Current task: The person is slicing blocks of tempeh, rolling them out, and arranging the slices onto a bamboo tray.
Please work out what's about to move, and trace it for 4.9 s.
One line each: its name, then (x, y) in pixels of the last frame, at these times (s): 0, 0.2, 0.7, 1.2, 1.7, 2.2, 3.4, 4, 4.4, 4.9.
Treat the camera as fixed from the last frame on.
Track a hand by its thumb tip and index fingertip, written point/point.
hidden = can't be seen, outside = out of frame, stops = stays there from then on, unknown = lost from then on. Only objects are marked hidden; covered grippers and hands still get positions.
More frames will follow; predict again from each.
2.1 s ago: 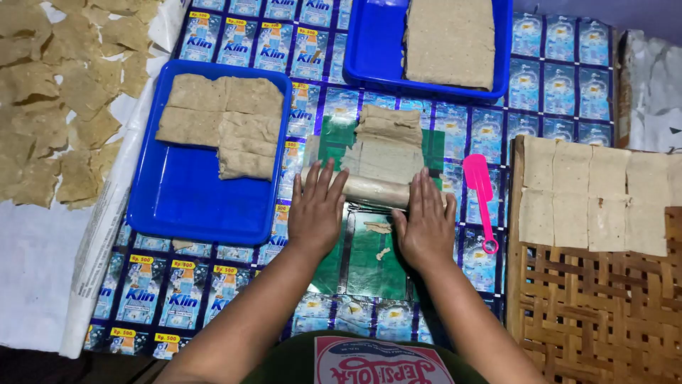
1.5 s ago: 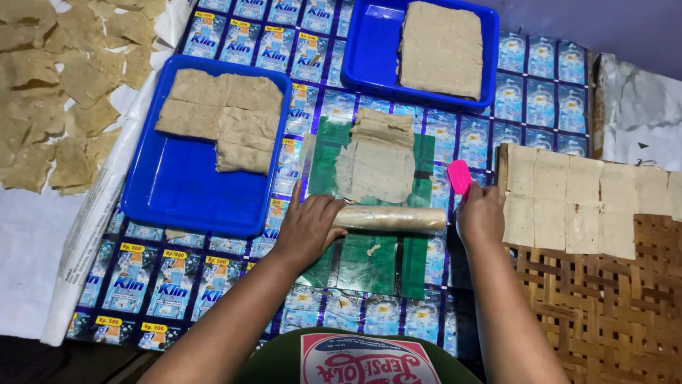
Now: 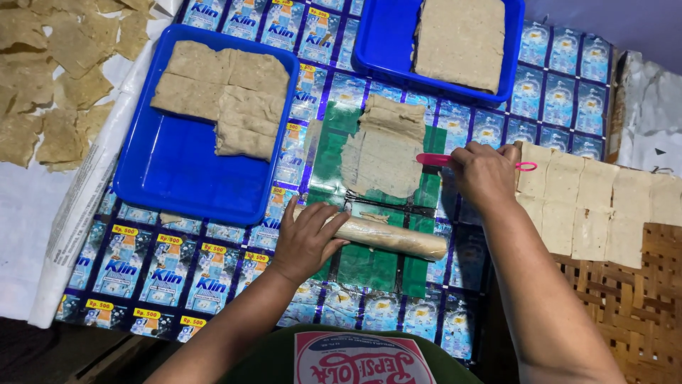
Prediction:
wooden rolling pin: (371, 233) (370, 233) (370, 234) (366, 234) (365, 235) (367, 238) (354, 254) (348, 262) (349, 263) (337, 260)
pink plastic spatula: (464, 162) (459, 162) (435, 158) (414, 157) (414, 154) (446, 204) (429, 203) (408, 214) (412, 188) (360, 206)
left hand: (347, 239)/(350, 212) (347, 239)/(350, 212) (346, 239)/(348, 213) (344, 240)/(346, 213) (345, 241)/(346, 214) (346, 244)/(345, 217) (342, 245)/(339, 227) (340, 240)/(333, 236) stops
right hand: (455, 162)/(457, 166) (451, 164)/(453, 168) (427, 161)/(430, 161) (407, 162)/(410, 161) (410, 161)/(411, 156) (442, 208)/(443, 206) (425, 208)/(436, 216) (406, 219)/(414, 222) (410, 189)/(418, 192) (361, 210)/(370, 214)

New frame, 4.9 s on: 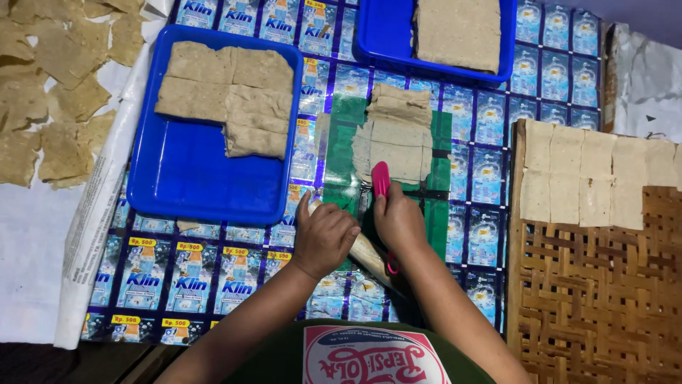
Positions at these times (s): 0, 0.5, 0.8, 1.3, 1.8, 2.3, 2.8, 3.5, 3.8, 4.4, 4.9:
wooden rolling pin: (362, 251) (356, 247) (357, 244) (368, 257) (371, 262) (368, 265) (370, 263) (376, 256) (372, 252) stops
pink plastic spatula: (383, 195) (374, 191) (374, 164) (456, 203) (450, 160) (444, 169) (465, 111) (441, 174) (436, 175) (453, 177) (428, 173)
small tempeh scrap: hidden hidden hidden (424, 163) (422, 155) (424, 158) (439, 141) (457, 121) stops
left hand: (363, 228)/(354, 228) (358, 226)/(352, 227) (359, 224)/(352, 226) (357, 229)/(351, 229) (359, 232)/(352, 231) (360, 234)/(351, 234) (363, 232)/(353, 231) (363, 221)/(360, 209) (389, 164)/(396, 166) (390, 145)/(394, 152) (385, 145)/(393, 154)
right hand: (381, 200)/(389, 203) (371, 193)/(379, 195) (371, 165)/(379, 168) (462, 217)/(451, 189) (452, 168)/(446, 157) (430, 179)/(440, 176) (451, 129)/(460, 120) (438, 174)/(437, 183) (436, 177)/(433, 188) (454, 183)/(453, 192) (431, 180)/(430, 185)

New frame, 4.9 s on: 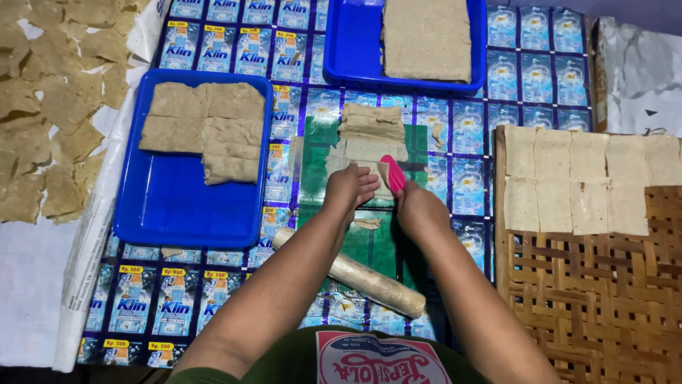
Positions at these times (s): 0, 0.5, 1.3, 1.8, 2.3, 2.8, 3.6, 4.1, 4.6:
pink plastic spatula: (397, 187) (408, 196) (460, 233) stops
thin rectangular tempeh slice: (379, 177) (379, 182) (380, 217) (524, 274) outside outside outside outside outside
left hand: (353, 163)/(366, 170) (371, 175)/(367, 169) (372, 199)/(382, 197) (496, 250)/(503, 232) (513, 283)/(514, 278) (520, 280)/(521, 274) (520, 279)/(522, 273) (522, 280)/(525, 277) (501, 277)/(508, 273)
right hand: (400, 193)/(404, 198) (413, 216)/(410, 207) (433, 193)/(392, 193) (585, 279)/(549, 261) outside outside outside outside outside

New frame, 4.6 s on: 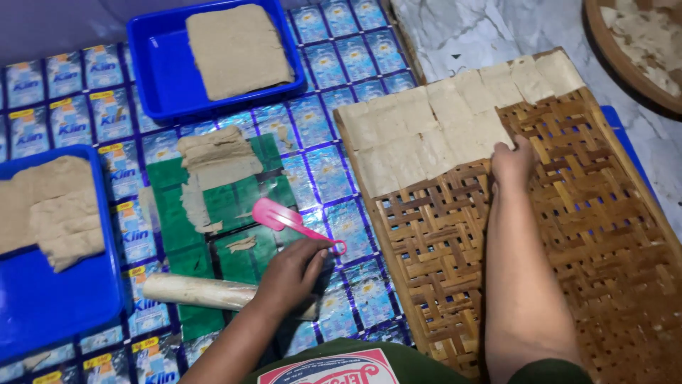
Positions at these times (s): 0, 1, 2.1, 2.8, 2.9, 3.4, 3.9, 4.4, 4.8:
wooden rolling pin: (229, 297) (235, 300) (233, 301) (232, 286) (230, 272) (231, 221) (237, 255) (222, 210) (226, 182)
pink plastic spatula: (292, 223) (222, 238) (266, 184) (285, 165) (282, 166) (284, 174) (286, 182) stops
partly flattened tempeh block: (218, 156) (218, 156) (218, 156) (218, 156) (218, 156) (195, 155) (173, 162) (141, 173) (141, 173)
left hand: (323, 255)/(331, 248) (196, 294)/(195, 280) (190, 296)/(189, 281) (190, 300)/(182, 272) (186, 286)/(179, 258) (183, 240)/(177, 207) (199, 277)/(189, 247) (180, 233)/(165, 203) (176, 178)/(162, 179)
right hand: (497, 145)/(516, 136) (227, 239)/(224, 233) (272, 193)/(273, 183) (292, 177)/(294, 155) (286, 179)/(294, 158) (202, 147)/(209, 142) (191, 163)/(184, 152) (225, 178)/(247, 182) (236, 147)/(255, 153)

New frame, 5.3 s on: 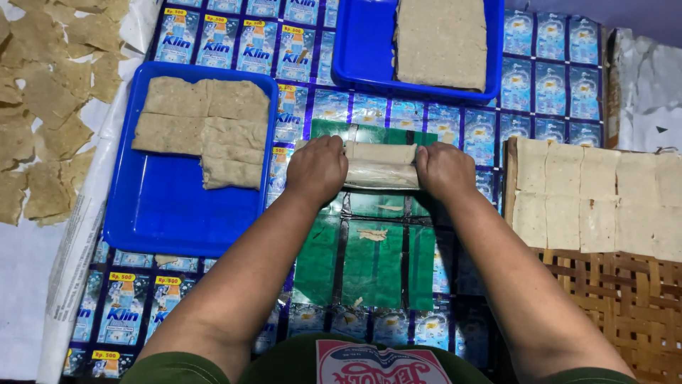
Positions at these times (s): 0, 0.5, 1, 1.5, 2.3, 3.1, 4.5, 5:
wooden rolling pin: (382, 176) (381, 171) (380, 174) (375, 190) (377, 191) (374, 188) (369, 180) (365, 208)
left hand: (342, 153)/(337, 153) (333, 136)/(332, 127) (337, 148)/(337, 114) (341, 174)/(337, 147) (348, 173)/(340, 147) (337, 178)/(332, 150) (336, 159)/(332, 130) (330, 213)/(328, 189)
right hand: (420, 151)/(429, 164) (426, 137)/(433, 133) (420, 151)/(427, 116) (411, 180)/(427, 151) (410, 174)/(431, 148) (410, 173)/(415, 142) (395, 150)/(412, 118) (397, 208)/(417, 179)

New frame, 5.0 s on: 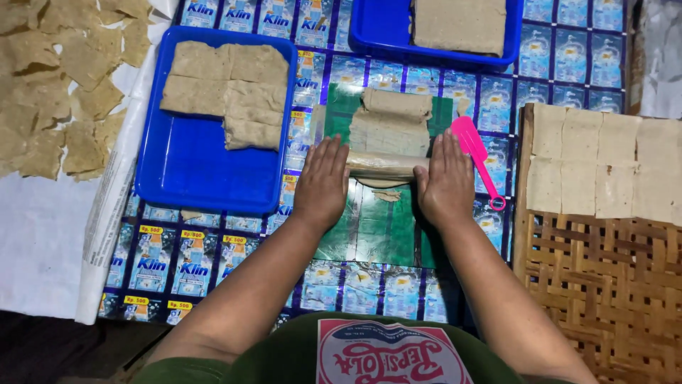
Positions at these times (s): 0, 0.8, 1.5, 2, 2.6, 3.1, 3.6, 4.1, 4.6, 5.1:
wooden rolling pin: (384, 166) (389, 142) (385, 152) (387, 173) (329, 136) (330, 141) (333, 137) (333, 137) (336, 136) (370, 180)
pink plastic spatula: (476, 157) (476, 157) (476, 157) (471, 146) (457, 184) (424, 208) (424, 185) (425, 148) (413, 182) hidden
left hand: (348, 170)/(346, 145) (363, 122)/(356, 94) (359, 142)/(355, 111) (355, 191)/(348, 158) (336, 194)/(323, 162) (335, 199)/(328, 170) (336, 197)/(330, 167) (335, 196)/(330, 166) (339, 196)/(323, 164) (334, 209)/(341, 171)
right hand: (416, 169)/(439, 138) (419, 121)/(435, 92) (414, 141)/(431, 108) (476, 151)/(474, 145) (452, 194)/(463, 193) (421, 217)/(429, 216) (421, 195)/(428, 193) (423, 158)/(430, 157) (416, 196)/(419, 193) (411, 198)/(429, 144)

